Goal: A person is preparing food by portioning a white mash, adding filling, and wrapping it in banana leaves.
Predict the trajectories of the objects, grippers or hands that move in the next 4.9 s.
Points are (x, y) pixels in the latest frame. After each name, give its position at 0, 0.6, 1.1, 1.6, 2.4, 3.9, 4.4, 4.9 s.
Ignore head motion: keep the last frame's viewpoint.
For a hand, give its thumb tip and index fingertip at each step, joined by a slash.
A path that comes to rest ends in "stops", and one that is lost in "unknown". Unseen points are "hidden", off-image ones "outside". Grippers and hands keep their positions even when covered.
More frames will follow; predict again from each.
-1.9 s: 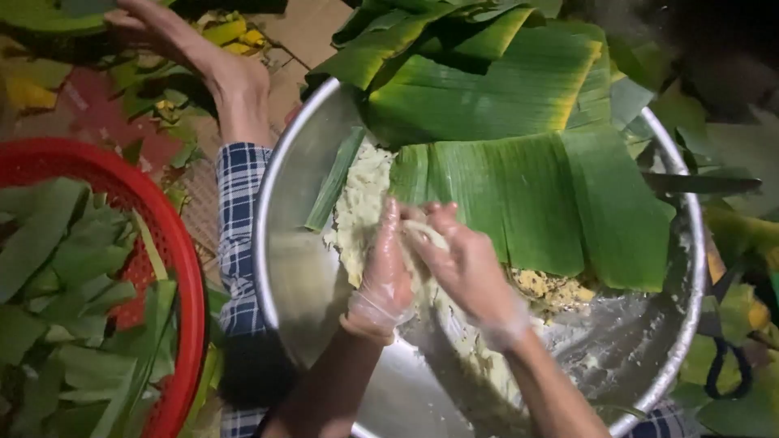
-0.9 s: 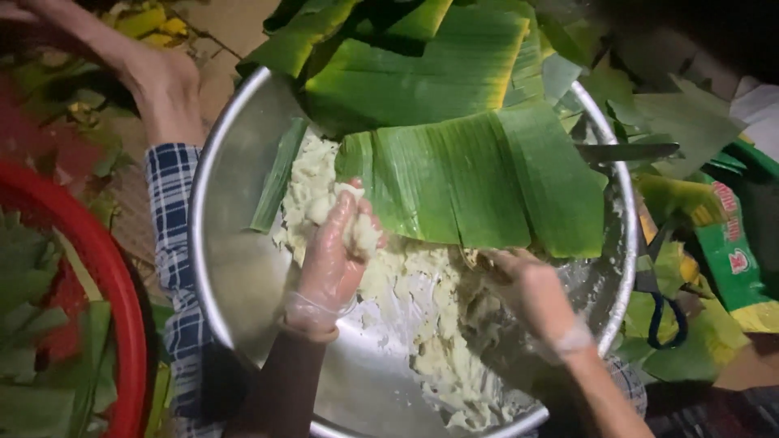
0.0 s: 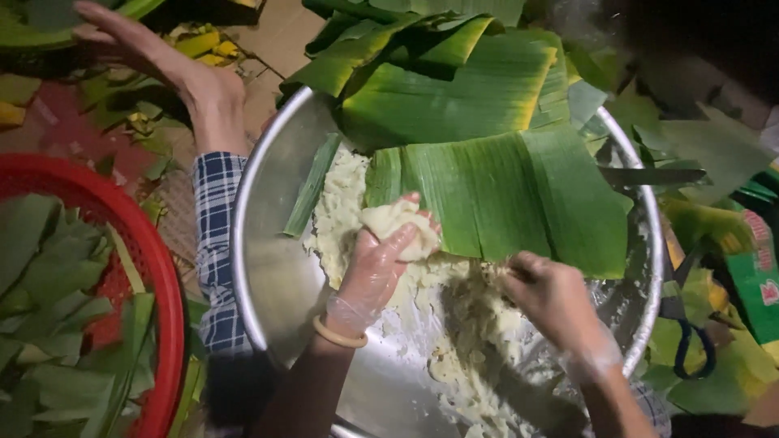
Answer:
large banana leaf sheet: (460, 195) (460, 195) (460, 195) (460, 195) (460, 195) (481, 260) (482, 264) (482, 267)
portion of white mash: (399, 229) (408, 233) (400, 236) (391, 238) (381, 238) (384, 237) (389, 233) (386, 231)
left hand: (413, 227)/(412, 197) (378, 218)/(420, 197) (380, 229)/(409, 184) (398, 228)/(404, 213) (367, 207)/(394, 222) (371, 233)/(368, 218) (372, 214)/(396, 211) (373, 213)/(393, 207)
right hand: (500, 290)/(499, 269) (419, 245)/(438, 202) (368, 277)/(371, 227) (386, 248)/(391, 200) (427, 297)/(425, 275) (404, 281)/(387, 227) (400, 275)/(385, 229) (395, 277)/(384, 233)

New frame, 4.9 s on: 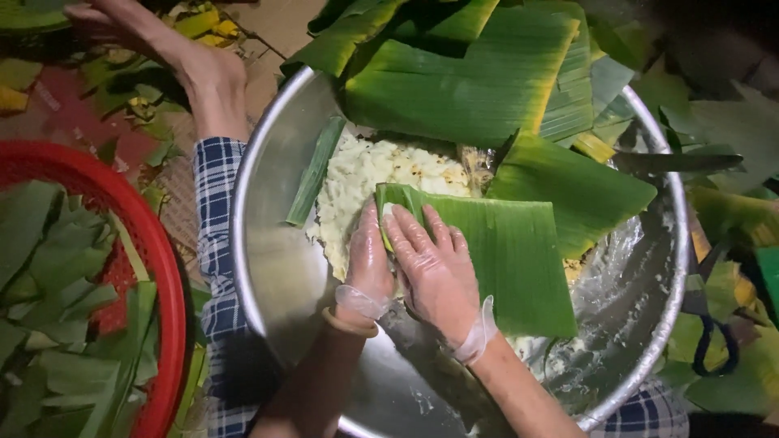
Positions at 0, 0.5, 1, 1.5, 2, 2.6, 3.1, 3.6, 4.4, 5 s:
portion of white mash: (389, 219) (391, 219) (390, 217) (390, 217) (391, 217) (394, 227) (405, 238) (403, 233) (399, 226) (405, 231)
left hand: (375, 201)/(396, 195) (377, 195)/(402, 197) (371, 201)/(399, 202) (372, 206)/(398, 201) (373, 200)/(395, 196) (379, 207)/(388, 193) (384, 196)/(396, 198) (392, 200)/(396, 212) (384, 180)/(392, 192) (382, 189)/(377, 198)
right hand: (399, 267)/(388, 221) (399, 270)/(388, 217) (398, 270)/(387, 214) (398, 272)/(388, 215) (399, 270)/(388, 214) (415, 291)/(399, 242) (453, 266)/(441, 256) (412, 247)/(419, 233) (418, 283)/(409, 256) (415, 277)/(414, 279)

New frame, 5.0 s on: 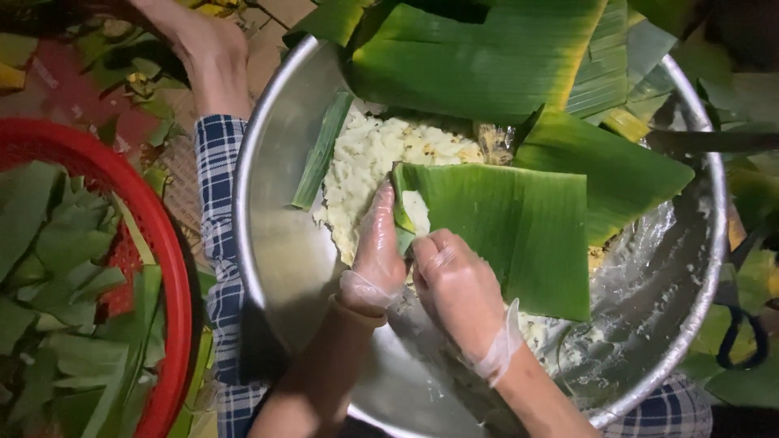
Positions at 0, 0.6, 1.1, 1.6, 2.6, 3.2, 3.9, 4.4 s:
large banana leaf sheet: (505, 234) (502, 226) (502, 227) (501, 228) (510, 236) (493, 312) (562, 271) (568, 259)
portion of white mash: (415, 213) (412, 217) (418, 220) (421, 220) (443, 228) (440, 251) (419, 230) (417, 213)
small banana leaf wrapper: hidden hidden hidden hidden hidden hidden (435, 237) (427, 205)
left hand: (391, 168)/(385, 178) (393, 205)/(372, 182) (414, 251)/(389, 177) (423, 224)/(391, 179) (432, 181)/(444, 172) (438, 194)/(462, 195) (397, 167)/(433, 175) (397, 178)/(398, 173)
right hand: (425, 262)/(424, 263) (467, 276)/(465, 233) (452, 267)/(453, 227) (448, 282)/(447, 253) (472, 240)/(497, 181) (474, 243)/(479, 212) (583, 204)/(588, 147) (449, 290)/(401, 232)

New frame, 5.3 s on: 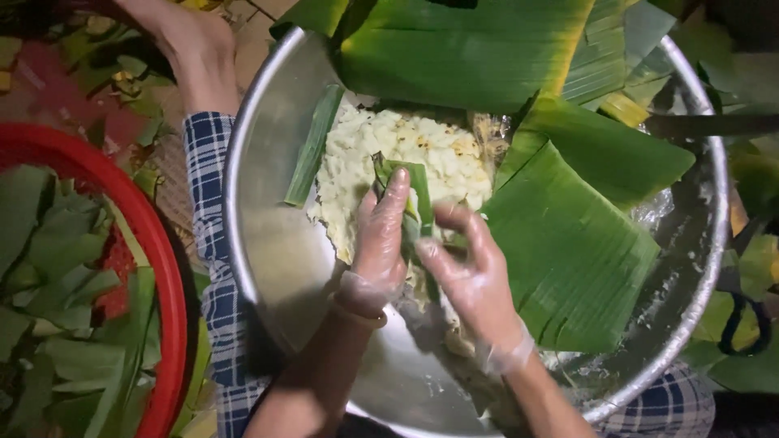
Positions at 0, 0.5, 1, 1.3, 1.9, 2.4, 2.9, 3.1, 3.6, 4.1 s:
large banana leaf sheet: (564, 249) (564, 249) (564, 249) (564, 249) (564, 249) (564, 249) (564, 249) (564, 249) (564, 249) (540, 251)
portion of white mash: (413, 207) (455, 212) hidden hidden hidden hidden hidden hidden hidden hidden
small banana leaf wrapper: (409, 213) (450, 214) (415, 224) (408, 228) (407, 238) (431, 244) (456, 249) (436, 230) (388, 257) hidden
left hand: (411, 169)/(390, 176) (448, 227)/(467, 191) (415, 197)/(421, 186) (383, 180)/(401, 215) (399, 187)/(443, 204) (367, 176)/(400, 212) (456, 200)/(472, 213) (432, 190)/(451, 229) (337, 186)/(368, 216) (156, 239)/(130, 219)
right hand: (413, 247)/(429, 210) (429, 242)/(430, 198) (418, 232)/(411, 205) (393, 233)/(393, 206) (411, 216)/(388, 222) (382, 211)/(383, 206) (463, 218)/(436, 249) (416, 236)/(428, 204) (412, 300)/(410, 260) (581, 234)/(619, 182)

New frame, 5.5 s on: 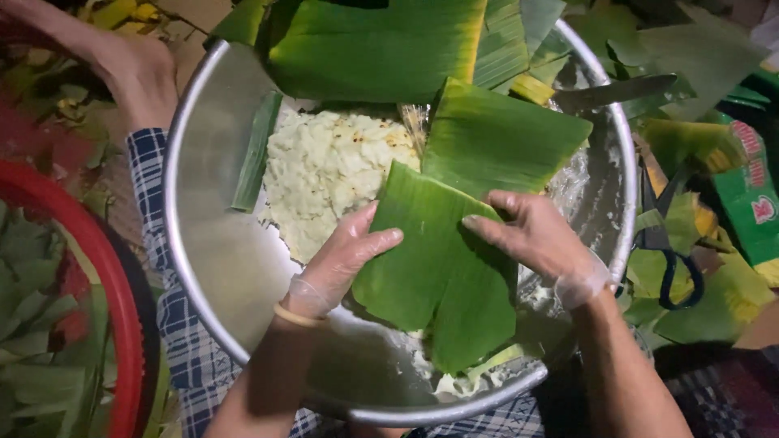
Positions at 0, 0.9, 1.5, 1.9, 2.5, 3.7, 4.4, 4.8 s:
large banana leaf sheet: (441, 268) (405, 249) (391, 255) (398, 256) (425, 264) (459, 275) (304, 148) (347, 164)
dark-handled scissors: (667, 249) (667, 249) (667, 249) (654, 245) (689, 322) (715, 325) (663, 257) (663, 257)
left hand: (394, 237)/(382, 206) (391, 219)/(376, 219) (381, 240)/(369, 213) (383, 241)/(382, 224) (417, 242)/(398, 240) (456, 231)/(425, 232) (247, 176)/(264, 165) (311, 150)/(291, 125)
right hand: (476, 225)/(477, 217) (487, 204)/(472, 205) (665, 227)/(684, 234) (623, 278)/(669, 273) (676, 337)/(666, 304) (695, 350)/(690, 332) (395, 224)/(390, 224) (362, 330)/(384, 340)

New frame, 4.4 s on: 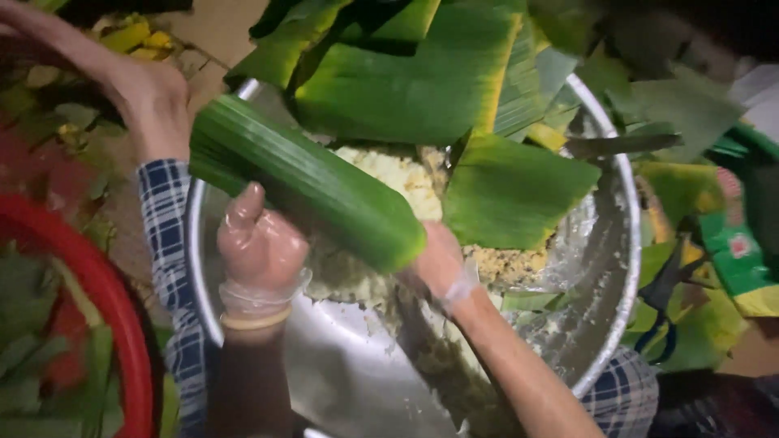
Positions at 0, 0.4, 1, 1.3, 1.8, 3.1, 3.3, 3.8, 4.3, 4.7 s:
large banana leaf sheet: (310, 183) (359, 201) (347, 191) stops
thin banana leaf trimming: (531, 301) (531, 301) (531, 301) (531, 301) (531, 301) (531, 301) (531, 301) (548, 292) hidden hidden
second lump of white mash: hidden hidden (362, 358) (380, 371) (427, 381) (444, 285) (452, 298) (437, 270) (443, 285) (425, 281)
left hand: (251, 209)/(268, 198) (324, 188)/(300, 161) (313, 189)/(279, 170) (308, 179)/(274, 149) (309, 181)/(261, 140) (432, 296)/(456, 285) (457, 327)/(463, 286) (441, 272)/(434, 251) (438, 296)/(458, 256) (419, 253)/(433, 244)
right hand: (401, 258)/(396, 258) (371, 367)/(394, 377) (365, 382)/(360, 351) (401, 386)/(379, 352) (432, 407)/(412, 397) (536, 389)/(525, 386) (654, 320)/(635, 290) (570, 320)/(552, 301) (711, 308)/(705, 312) (410, 339)/(420, 340)

